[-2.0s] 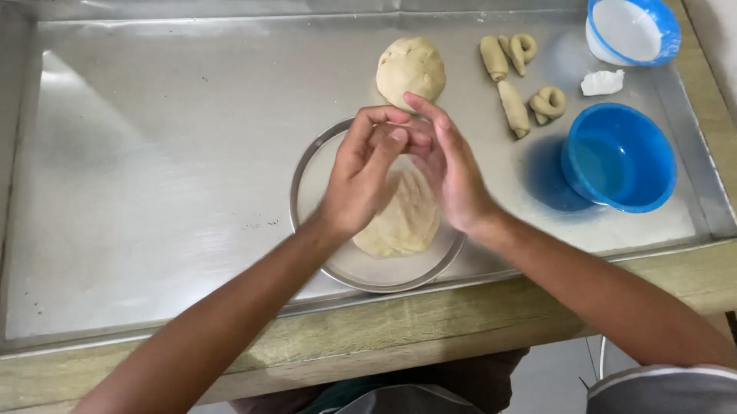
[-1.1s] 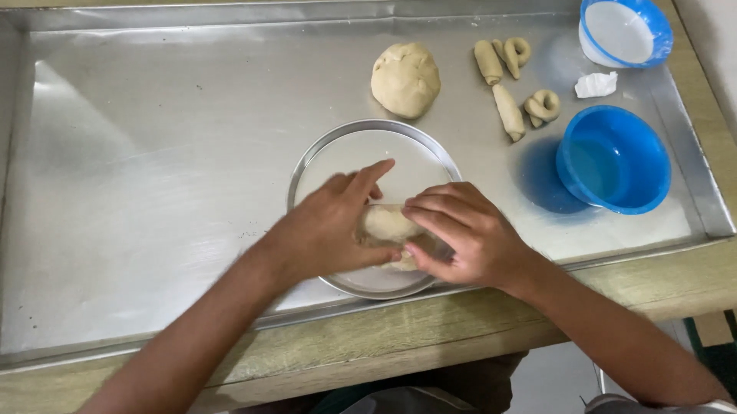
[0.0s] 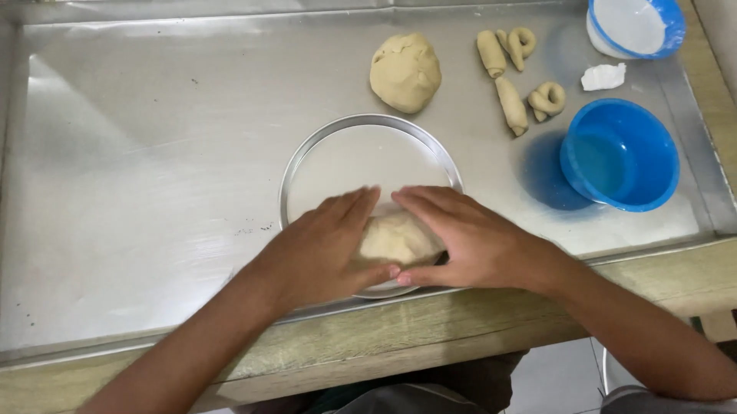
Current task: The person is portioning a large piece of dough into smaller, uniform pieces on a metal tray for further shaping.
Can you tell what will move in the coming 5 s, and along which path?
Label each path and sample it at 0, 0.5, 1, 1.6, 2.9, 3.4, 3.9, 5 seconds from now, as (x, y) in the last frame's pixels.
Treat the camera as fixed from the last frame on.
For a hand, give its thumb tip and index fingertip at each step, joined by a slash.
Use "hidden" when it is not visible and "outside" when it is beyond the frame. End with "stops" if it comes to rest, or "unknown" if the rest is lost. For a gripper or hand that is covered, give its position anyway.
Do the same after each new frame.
large piece of pale dough: (398, 240) (399, 260) (407, 273) (398, 222) (378, 168) (384, 196) (378, 220) (392, 251)
left hand: (400, 267)/(378, 189) (399, 302)/(386, 239) (412, 304)/(394, 247) (409, 247)/(387, 219) (381, 165)/(364, 130) (381, 228)/(378, 173) (381, 258)/(379, 169) (402, 272)/(390, 216)
right hand: (400, 287)/(396, 195) (402, 312)/(400, 236) (416, 327)/(405, 247) (414, 253)/(403, 209) (363, 259)/(378, 144) (386, 245)/(378, 170) (384, 250)/(383, 191) (381, 297)/(386, 219)

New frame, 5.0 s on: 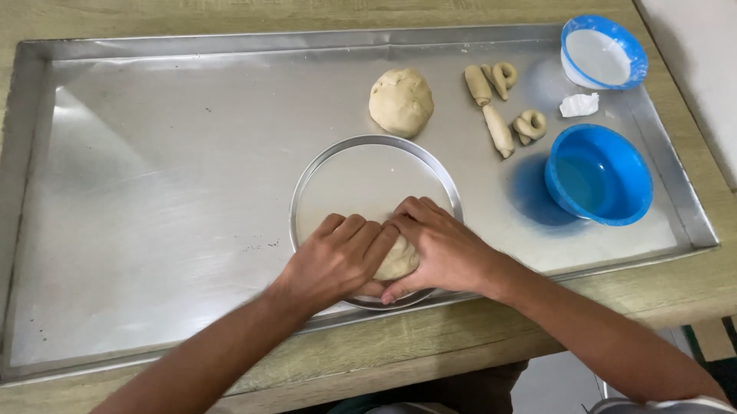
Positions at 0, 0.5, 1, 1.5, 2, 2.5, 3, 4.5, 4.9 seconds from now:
large piece of pale dough: (393, 260) (391, 267) (401, 251) (387, 195) (384, 196) (381, 196) (375, 181) (354, 173) (354, 173)
round metal pan: (377, 222) (377, 222) (377, 222) (377, 222) (377, 222) (377, 222) (377, 222) (377, 222) (351, 218)
left hand: (402, 281)/(390, 228) (384, 289)/(378, 242) (386, 243)/(383, 234) (387, 268)/(376, 154) (402, 217)/(387, 143) (390, 218)/(372, 174) (399, 196)/(371, 179) (367, 241)/(365, 187) (329, 307)/(297, 281)
right hand: (383, 306)/(385, 232) (385, 319)/(386, 236) (401, 272)/(397, 228) (386, 259)/(397, 141) (379, 252)/(384, 148) (378, 235)/(379, 171) (375, 200)/(370, 155) (396, 229)/(405, 156) (429, 227)/(445, 226)

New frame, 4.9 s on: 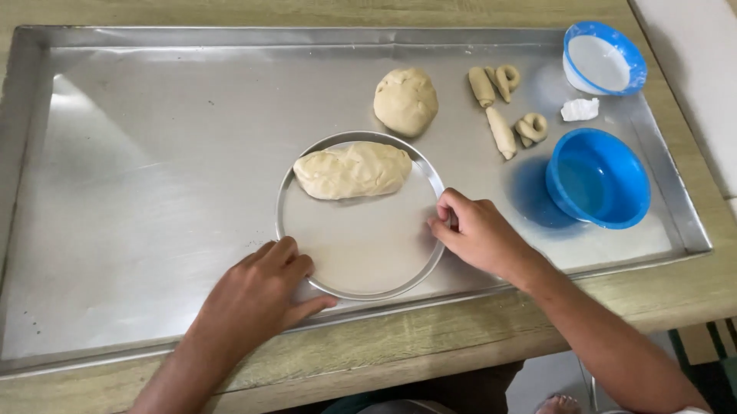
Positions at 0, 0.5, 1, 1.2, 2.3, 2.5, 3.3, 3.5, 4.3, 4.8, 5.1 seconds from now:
large piece of pale dough: (352, 170) (253, 115) (246, 89) stops
round metal pan: (360, 215) (265, 157) (258, 129) stops
large piece of pale dough: (405, 101) (405, 101) (402, 100) (400, 105) (422, 114) (397, 133) (422, 176) (416, 183) (410, 201) (420, 176) (407, 198)
left hand: (332, 304)/(300, 278) (233, 238)/(212, 222) (201, 203)/(187, 185) (199, 210)/(189, 189) (449, 102)/(413, 73) (419, 98)/(387, 106) (440, 95)/(429, 78) (439, 115)/(399, 156) (476, 194)/(413, 172) (440, 98)/(411, 149) (458, 145)/(394, 174)
right hand: (432, 226)/(448, 225) (352, 162)/(350, 162) (367, 93)/(381, 60) (349, 79)/(372, 43) (465, 117)/(437, 101) (431, 143)/(411, 120) (410, 172)/(414, 155) (397, 185)/(405, 172) (402, 211)/(405, 199) (409, 200)/(415, 181) (391, 206)/(389, 201)

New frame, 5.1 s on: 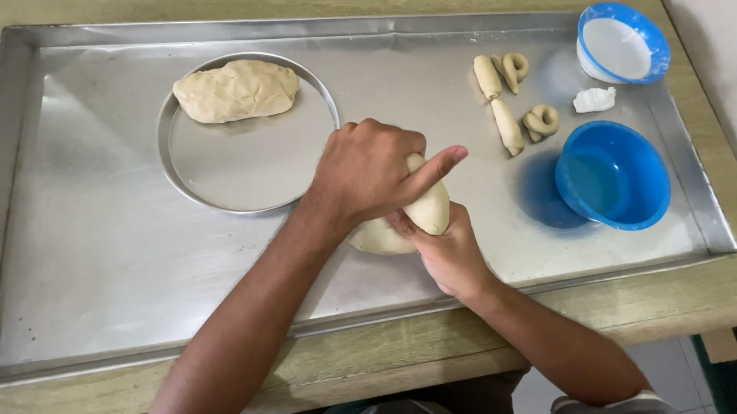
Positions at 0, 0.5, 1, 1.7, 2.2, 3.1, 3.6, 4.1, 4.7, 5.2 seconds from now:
large piece of pale dough: (405, 207) (418, 200) (423, 200) (417, 206) (412, 221) (405, 212) (413, 239) (407, 236) (414, 216) (411, 218)
left hand: (459, 152)/(391, 181) (451, 156)/(457, 116) (435, 124)/(409, 162) (412, 129)/(389, 179) (459, 173)/(405, 188) (414, 162)/(382, 196) (450, 223)/(417, 211) (463, 215)/(406, 223) (453, 218)/(395, 198) (430, 226)/(435, 172)
right hand: (389, 214)/(387, 208) (411, 207)/(419, 213) (403, 228)/(404, 187) (427, 237)/(410, 197) (412, 242)/(413, 219) (393, 247)/(395, 239) (387, 275)/(398, 268) (407, 254)/(420, 257) (400, 235)/(395, 237) (400, 244)/(417, 238)

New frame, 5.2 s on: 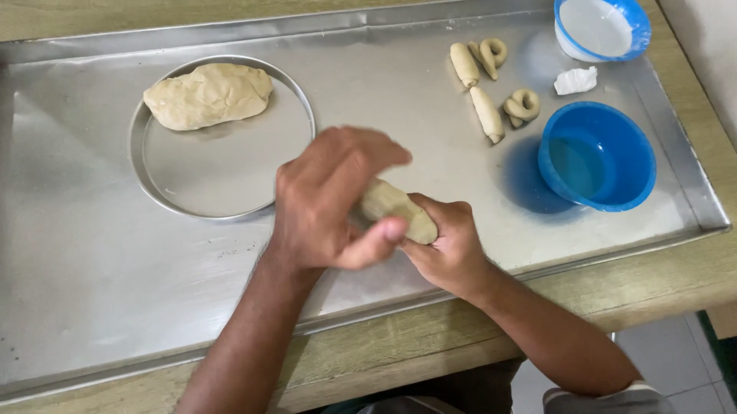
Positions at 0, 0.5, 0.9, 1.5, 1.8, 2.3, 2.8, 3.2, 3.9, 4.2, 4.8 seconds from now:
large piece of pale dough: (389, 213) (389, 225) (407, 231) (403, 218) (412, 220) (397, 235) (403, 194) (391, 205) (407, 196) stops
left hand: (393, 219)/(403, 164) (389, 213)/(378, 196) (451, 238)/(384, 224) (475, 242)/(406, 216) (425, 168)/(382, 198) (438, 196)/(385, 205) (400, 151)/(397, 148) (390, 130)/(366, 168) (423, 129)/(390, 151) (428, 156)/(405, 139) (448, 124)/(410, 136)
right hand: (379, 239)/(398, 233) (371, 244)/(374, 223) (395, 234)/(415, 246) (404, 230)/(431, 234) (396, 268)/(377, 200) (382, 247)/(383, 248) (390, 210)/(392, 203) (384, 218)/(383, 206) (404, 195)/(399, 176) (404, 187)/(400, 165) (395, 194)/(393, 174)

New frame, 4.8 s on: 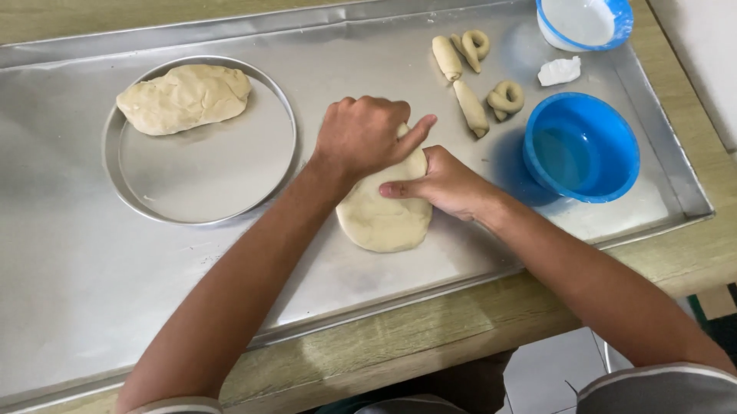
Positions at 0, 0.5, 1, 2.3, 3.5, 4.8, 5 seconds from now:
large piece of pale dough: (385, 195) (384, 170) (374, 182) (384, 199) (393, 192) (396, 201) (399, 217)
left hand: (429, 120)/(392, 133) (418, 91)/(379, 110) (429, 223)/(401, 193) (405, 258)/(388, 179) (330, 102)/(365, 87) (378, 204)/(380, 176) (401, 260)/(404, 190)
right hand: (377, 192)/(376, 172) (405, 178)/(411, 148) (418, 231)/(402, 172) (401, 261)/(389, 180) (433, 112)/(413, 64) (415, 202)/(398, 166) (407, 242)/(403, 179)

